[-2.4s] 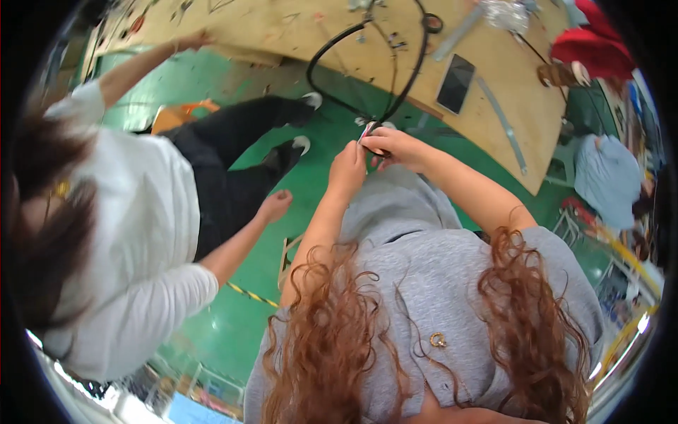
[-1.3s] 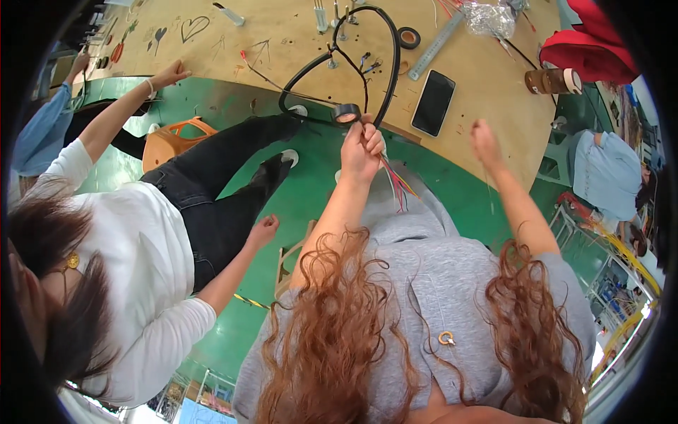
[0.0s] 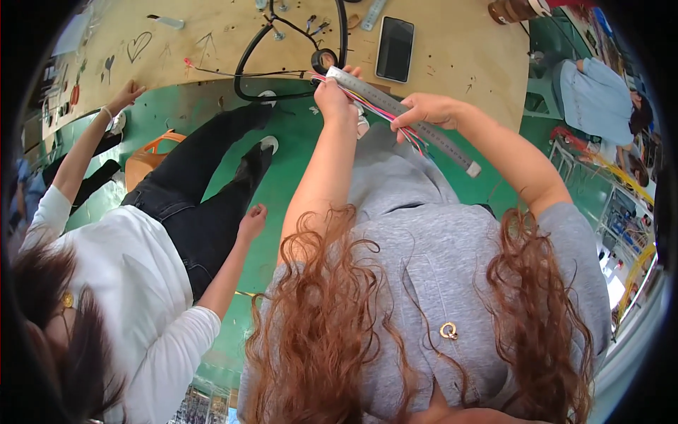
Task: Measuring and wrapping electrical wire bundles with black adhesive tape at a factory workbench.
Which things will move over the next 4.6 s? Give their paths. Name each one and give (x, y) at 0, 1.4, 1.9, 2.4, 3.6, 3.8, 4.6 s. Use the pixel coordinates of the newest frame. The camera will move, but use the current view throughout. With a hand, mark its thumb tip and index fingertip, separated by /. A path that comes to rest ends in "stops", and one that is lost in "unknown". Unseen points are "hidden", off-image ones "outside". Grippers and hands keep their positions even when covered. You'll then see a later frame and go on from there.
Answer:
right hand: (395, 127)/(396, 127) (420, 132)/(412, 132) (421, 135)/(414, 133) (429, 141)/(420, 136) (418, 118)/(410, 135) (415, 130)/(410, 136) (421, 131)/(415, 134)

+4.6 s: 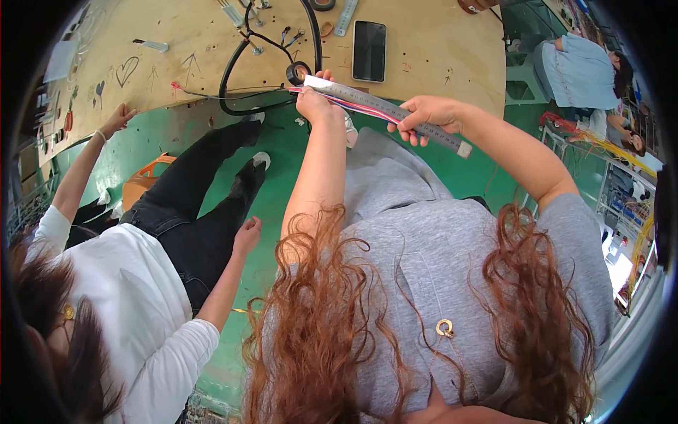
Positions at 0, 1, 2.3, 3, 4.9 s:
black-sleeved wire harness with colored wire ends: (265, 108) (254, 117) (277, 149) (264, 155) (369, 217)
black adhesive tape roll: (299, 73) (289, 108) (322, 187) hidden hidden
long steel ruler: (390, 110) (432, 59) stops
left hand: (304, 88)/(312, 75) (287, 129)/(295, 124) (307, 183)/(314, 204) (296, 194)/(307, 197) (381, 263)/(389, 262)
right hand: (399, 126)/(394, 131) (336, 74)/(333, 67) (310, 187)/(305, 188) (308, 160)/(297, 152) (387, 246)/(378, 245)

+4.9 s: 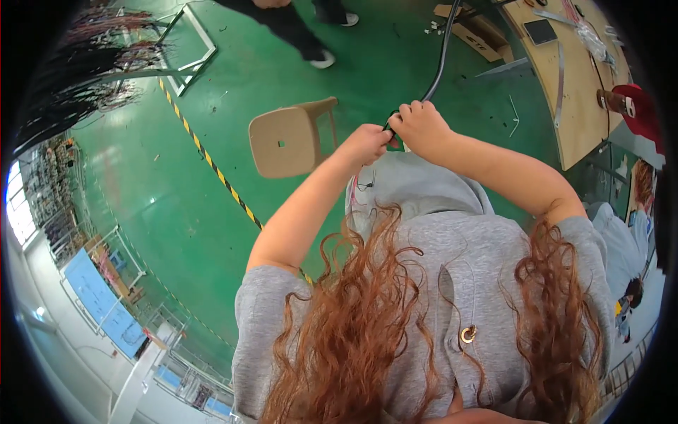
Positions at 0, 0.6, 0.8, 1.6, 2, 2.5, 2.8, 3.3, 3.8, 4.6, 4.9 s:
black-sleeved wire harness with colored wire ends: (436, 81) (460, 79) (467, 75) (437, 86) (402, 104) (397, 124) (401, 127) (406, 123) (424, 105) (427, 123) (430, 129)
black adhesive tape roll: hidden hidden hidden hidden (469, 67) (389, 177) (386, 175) (392, 172) (375, 143) (382, 169) (394, 186)
left hand: (389, 136)/(393, 147) (408, 129)/(417, 137) (416, 134)/(415, 145) (384, 162)/(390, 169) (365, 153)/(372, 158) (372, 159)/(374, 172) (371, 161)/(371, 177) (375, 159)/(375, 165) (378, 160)/(381, 170) (369, 160)/(372, 157) (378, 169)/(379, 165)
right hand: (406, 136)/(401, 123) (429, 125)/(427, 115) (425, 134)/(429, 126) (427, 127)/(416, 105) (463, 55)/(461, 67) (383, 167)/(378, 172) (386, 164)/(377, 169) (387, 162)/(379, 160) (385, 153)/(388, 147) (382, 163)/(370, 158) (386, 187)/(384, 184)

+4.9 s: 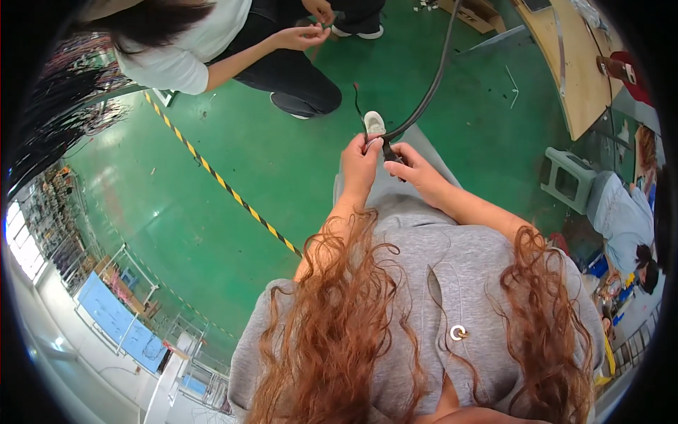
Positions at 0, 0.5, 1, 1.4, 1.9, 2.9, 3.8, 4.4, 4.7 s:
black-sleeved wire harness with colored wire ends: (432, 90) (418, 96) (407, 101) (387, 95) (395, 91) (405, 97) (382, 85) (422, 70) (427, 66)
black adhesive tape roll: (396, 160) (372, 135) (388, 163) (374, 151) (359, 122) (380, 150) (362, 134) (347, 122) (351, 128)
left hand: (375, 142)/(376, 138) (385, 153)/(381, 154) (375, 143)/(370, 144) (352, 140)/(348, 133) (367, 136)/(356, 131) (366, 138)/(367, 130) (357, 146)/(357, 140) (352, 139)/(337, 114) (372, 158)/(346, 137)
right hand: (387, 161)/(384, 158) (377, 141)/(379, 144) (383, 166)/(379, 151) (376, 166)/(365, 143) (365, 142)/(374, 129) (386, 140)/(379, 131) (356, 121)/(365, 113) (373, 134)/(377, 117) (373, 138)/(383, 124)

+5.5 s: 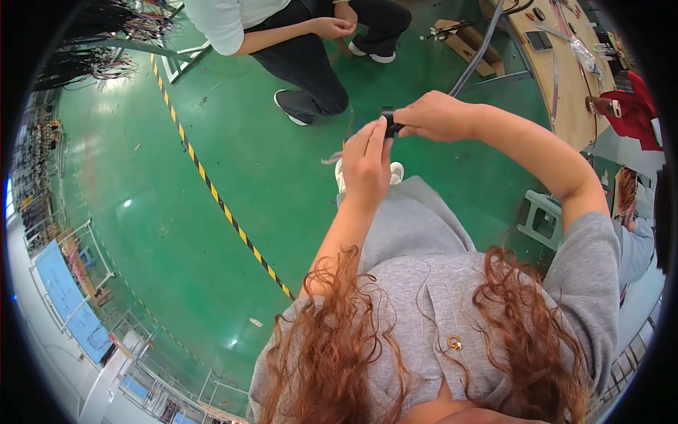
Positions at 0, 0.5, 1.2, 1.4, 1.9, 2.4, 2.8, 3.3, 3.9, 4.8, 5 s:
black-sleeved wire harness with colored wire ends: (463, 81) (439, 102) (448, 117) (453, 111) (434, 114) (450, 114) (447, 100) (451, 83) (432, 100) (431, 120) (422, 117)
black adhesive tape roll: (388, 121) (423, 157) (427, 155) (428, 154) (412, 149) (432, 165) (404, 123) (407, 133) (402, 150) (409, 162) (389, 169)
left hand: (389, 139)/(381, 121) (401, 146)/(401, 145) (420, 160)/(413, 159) (421, 157)/(415, 155) (403, 141)/(403, 146) (406, 153)/(403, 151) (408, 154)/(401, 149) (402, 145)/(389, 140) (393, 138)/(393, 133) (393, 153)/(392, 153) (389, 161)/(390, 157)
right hand: (407, 133)/(411, 124) (428, 142)/(431, 136) (435, 129)/(443, 135) (438, 130)/(446, 134) (427, 175)/(421, 196) (424, 157)/(411, 156) (420, 153)/(410, 146) (393, 129)/(396, 124) (400, 146)/(397, 155) (399, 160)/(401, 154) (385, 168)/(401, 159)

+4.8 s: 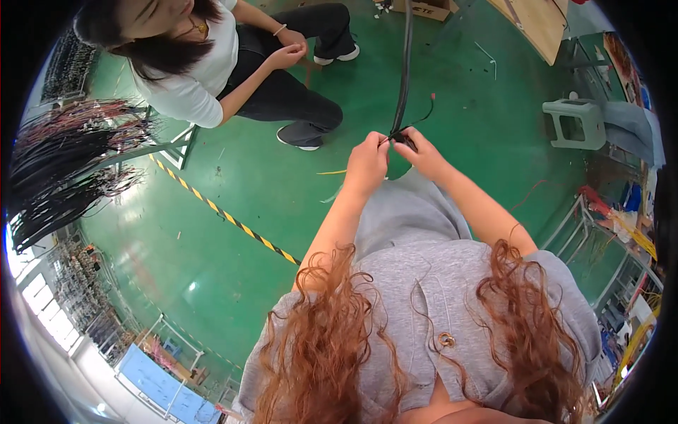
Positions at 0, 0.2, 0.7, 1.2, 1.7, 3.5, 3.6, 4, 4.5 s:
black-sleeved wire harness with colored wire ends: (404, 93) (395, 95) (395, 100) (394, 101) (413, 108) (414, 121) (414, 122) (413, 119) (417, 124)
black adhesive tape roll: (407, 141) (390, 157) (402, 133) (376, 138) (421, 161) (413, 147) (412, 147) (413, 146) (420, 144)
left hand: (387, 141)/(387, 141) (388, 150)/(387, 146) (385, 137)/(394, 149) (393, 150)/(398, 155) (401, 164)/(403, 163) (421, 160)/(427, 158) stops
right hand: (396, 144)/(396, 137) (385, 159)/(397, 143) (402, 134)/(391, 127) (391, 146)/(394, 140) (408, 162)/(411, 156) (428, 177)/(426, 178) (427, 177)/(424, 178) (424, 173)/(425, 172) (427, 172)/(426, 171)

